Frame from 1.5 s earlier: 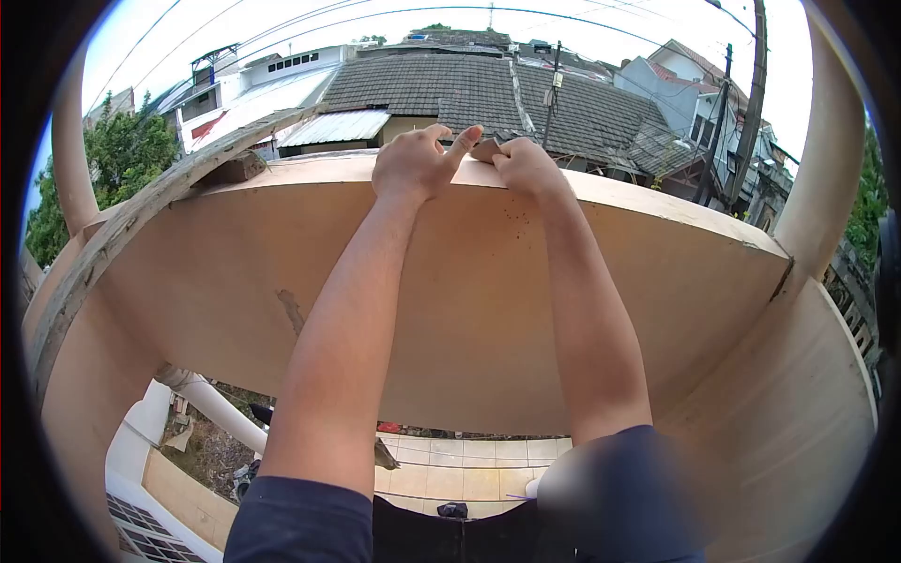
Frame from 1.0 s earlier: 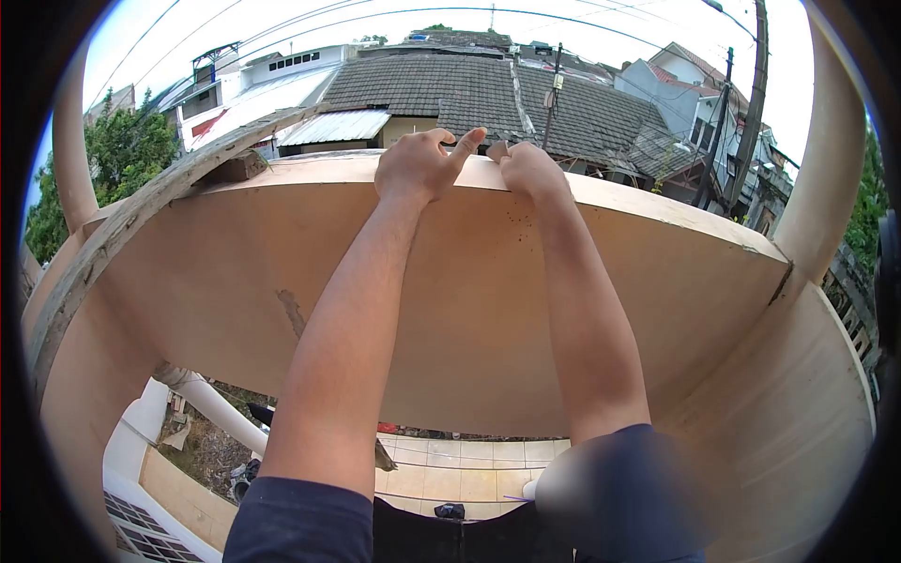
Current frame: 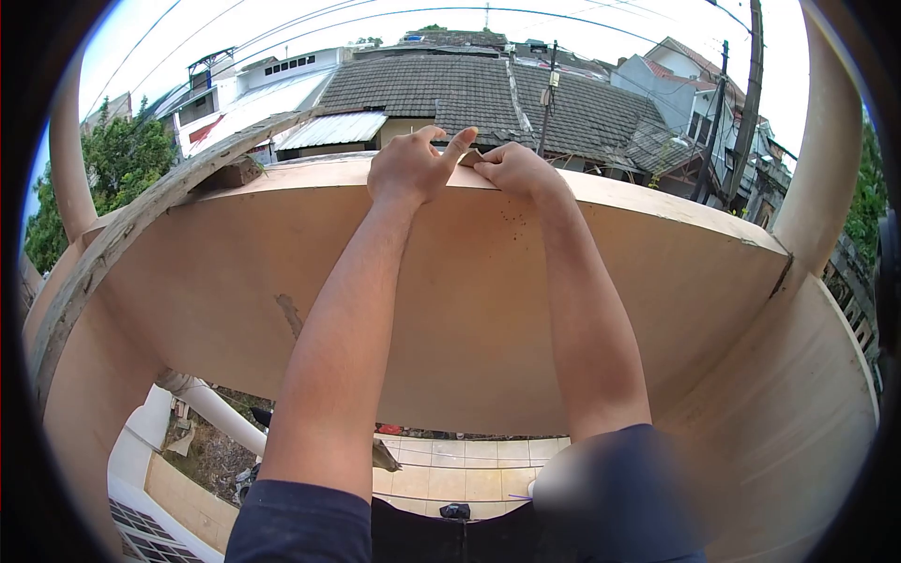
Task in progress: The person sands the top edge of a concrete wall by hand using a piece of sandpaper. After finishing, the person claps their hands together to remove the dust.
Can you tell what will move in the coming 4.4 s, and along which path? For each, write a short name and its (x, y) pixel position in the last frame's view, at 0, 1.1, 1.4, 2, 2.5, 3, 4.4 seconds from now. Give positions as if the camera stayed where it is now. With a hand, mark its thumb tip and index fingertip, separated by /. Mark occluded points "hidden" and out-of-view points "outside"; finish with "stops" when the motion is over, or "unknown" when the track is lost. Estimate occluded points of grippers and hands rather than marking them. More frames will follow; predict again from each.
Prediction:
left hand: (481, 136)/(437, 142) (481, 134)/(442, 152) (480, 136)/(441, 154) stops
right hand: (476, 167)/(475, 167) (473, 167)/(471, 169) (471, 169)/(471, 172) (478, 171)/(478, 170) (471, 168)/(471, 169) (465, 166)/(473, 176) (456, 172)/(467, 171)

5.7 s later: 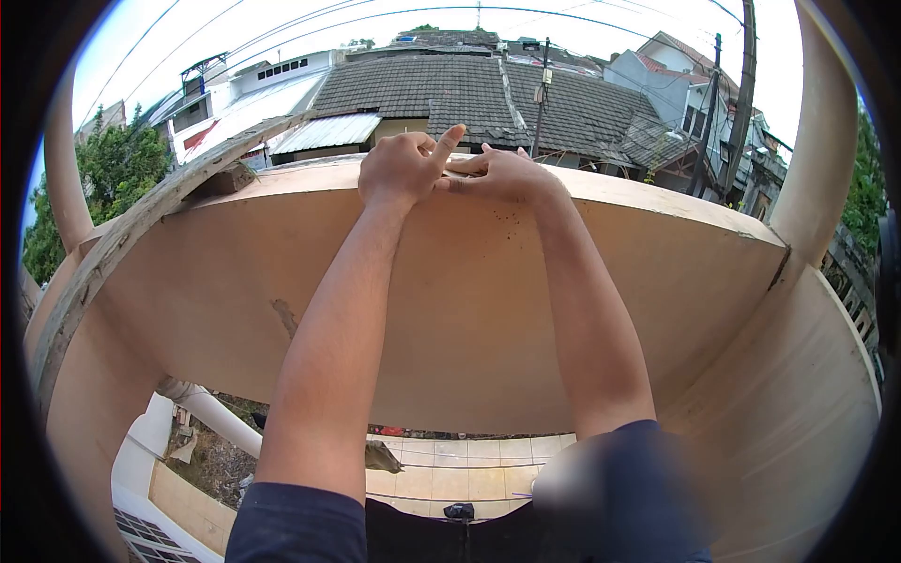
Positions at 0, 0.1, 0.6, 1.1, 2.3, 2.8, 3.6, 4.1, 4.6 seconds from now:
brown piece of sandpaper: (459, 172) (460, 173) (456, 174) (459, 165) (478, 158) (461, 168) (459, 165) (459, 166) (475, 157)
left hand: (469, 134)/(433, 163) (466, 131)/(431, 160) (463, 127)/(430, 160) (470, 130)/(424, 129) (470, 136)/(424, 128) (467, 138)/(428, 133) (474, 140)/(436, 157) (478, 140)/(436, 163) (473, 137)/(432, 148)
right hand: (435, 202)/(451, 172) (432, 193)/(448, 171) (442, 182)/(449, 177) (451, 164)/(457, 169) (477, 154)/(494, 162) (456, 152)/(454, 168) (458, 159)/(458, 171) (459, 152)/(450, 167) (479, 148)/(491, 159)

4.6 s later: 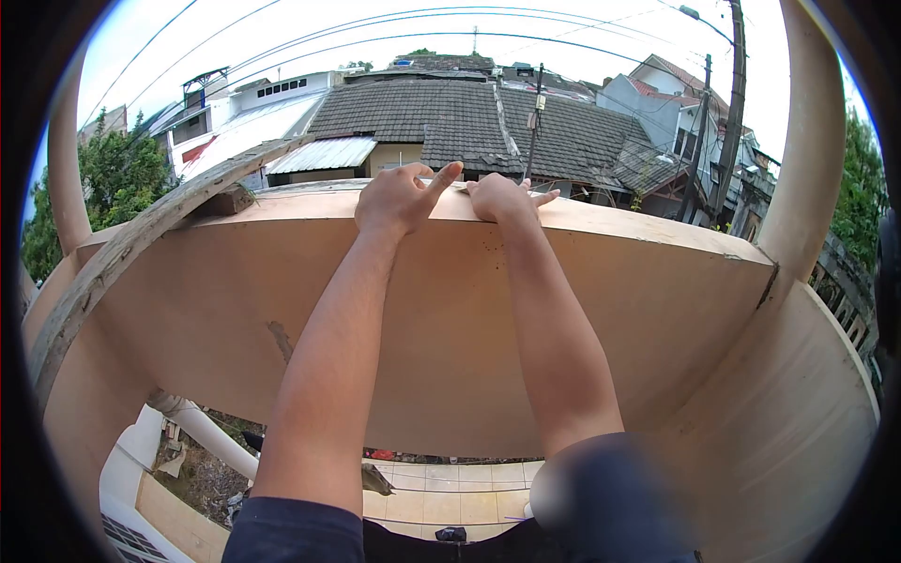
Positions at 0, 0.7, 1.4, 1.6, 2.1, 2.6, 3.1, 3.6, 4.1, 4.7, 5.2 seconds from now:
brown piece of sandpaper: (466, 189) (461, 191) (452, 198) (451, 199) (449, 201) (455, 189) (449, 196) (451, 196) (456, 200) (456, 183) (458, 192)
left hand: (463, 171)/(425, 180) (464, 169)/(425, 183) (465, 172)/(420, 171) (462, 171)/(418, 168) (467, 172)/(425, 185) (467, 175)/(425, 188) (468, 179)/(427, 193) (465, 176)/(423, 189) (460, 194)/(454, 186) (441, 196)/(426, 196) (448, 201)/(443, 196)
right hand: (469, 180)/(482, 190) (454, 183)/(460, 193) (449, 181)/(448, 197) (459, 183)/(469, 201) (447, 187)/(439, 202) (457, 182)/(470, 191) (449, 189)/(455, 205) (447, 185)/(449, 196) (447, 180)/(452, 192) (447, 190)/(456, 200) (486, 157)/(509, 193)

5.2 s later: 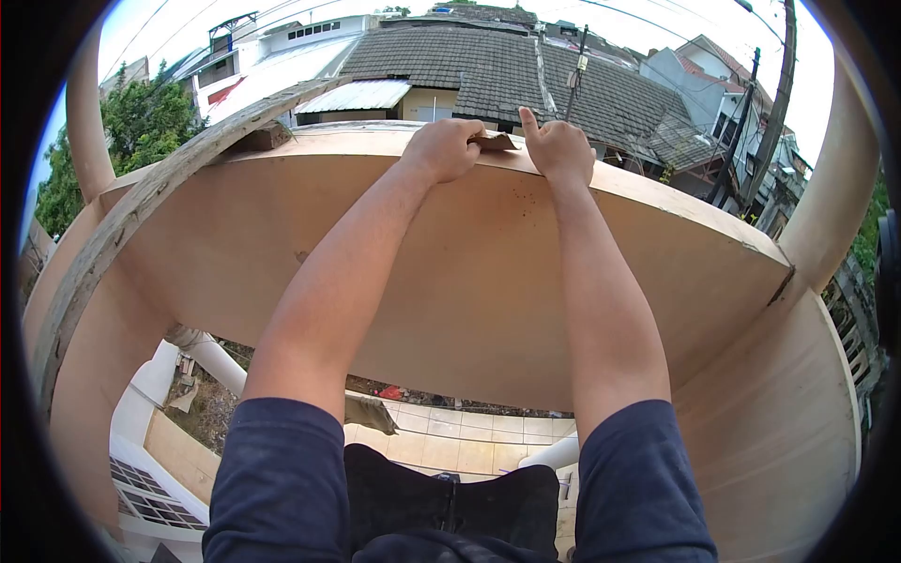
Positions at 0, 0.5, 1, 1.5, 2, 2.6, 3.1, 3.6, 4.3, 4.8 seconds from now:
brown piece of sandpaper: (494, 141) (482, 139) (482, 144) (456, 140) (428, 133) (477, 148) (466, 138) (442, 134) (451, 134) (450, 134)
left hand: (484, 148)/(479, 143) (485, 148)/(463, 131) (482, 148)/(479, 148) (453, 141)/(449, 144) (433, 139)/(417, 144) (473, 147)/(472, 151) (469, 141)/(457, 142) (447, 140)/(431, 145) (458, 139)/(443, 141) (455, 139)/(442, 140)
right hand: (524, 111)/(542, 147) (517, 126)/(527, 142) (519, 131)/(544, 152) (514, 136)/(540, 149) (523, 133)/(541, 141) stops

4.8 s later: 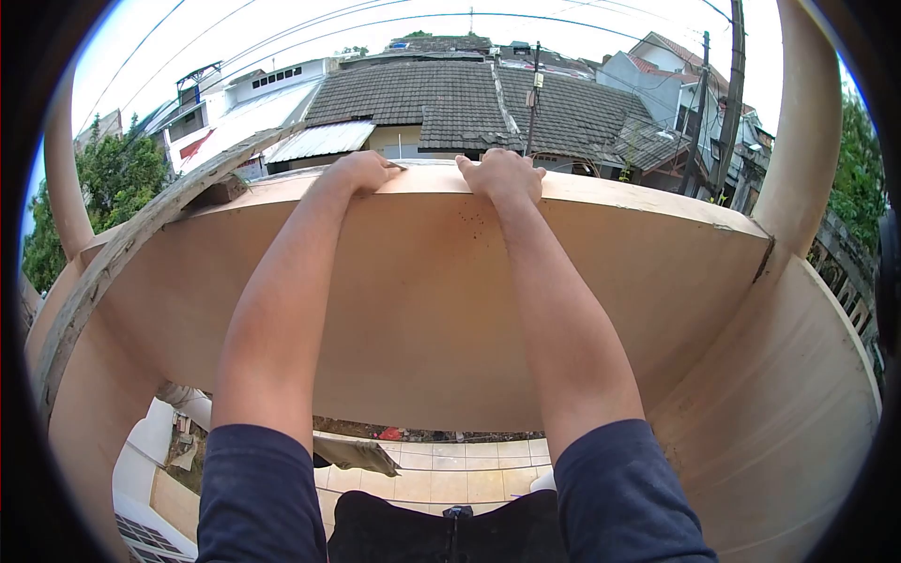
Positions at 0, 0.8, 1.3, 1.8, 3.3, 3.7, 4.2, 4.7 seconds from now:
brown piece of sandpaper: (396, 167) (420, 169) (418, 168) (414, 167) (424, 156) (440, 164) (436, 163) (431, 158)
left hand: (400, 171)/(389, 174) (416, 165)/(418, 177) (398, 163)/(384, 164) (407, 165)/(396, 168) (419, 147)/(413, 162) (441, 159)/(439, 177) (433, 158)/(430, 169) (426, 146)/(427, 163)

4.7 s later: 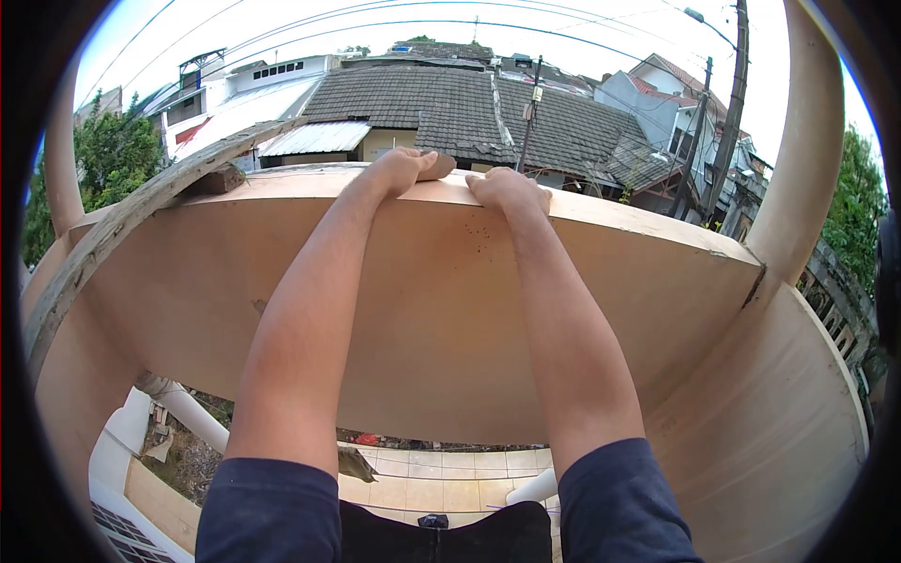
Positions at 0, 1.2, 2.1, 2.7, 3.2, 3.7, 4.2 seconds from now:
brown piece of sandpaper: (438, 166) (438, 168) (445, 172) (437, 168) (429, 168) (450, 180) (444, 190)
left hand: (435, 153)/(433, 170) (437, 160)/(437, 172) (443, 170)/(430, 181) (436, 170)/(419, 176) (432, 168)/(412, 175) (451, 184)/(432, 202) (437, 180)/(436, 174)
right hand: (473, 179)/(494, 185) (474, 182)/(493, 187) (480, 180)/(494, 186) (477, 183)/(494, 186) (477, 182)/(495, 185) (468, 162)/(483, 168) (436, 214)/(441, 176)

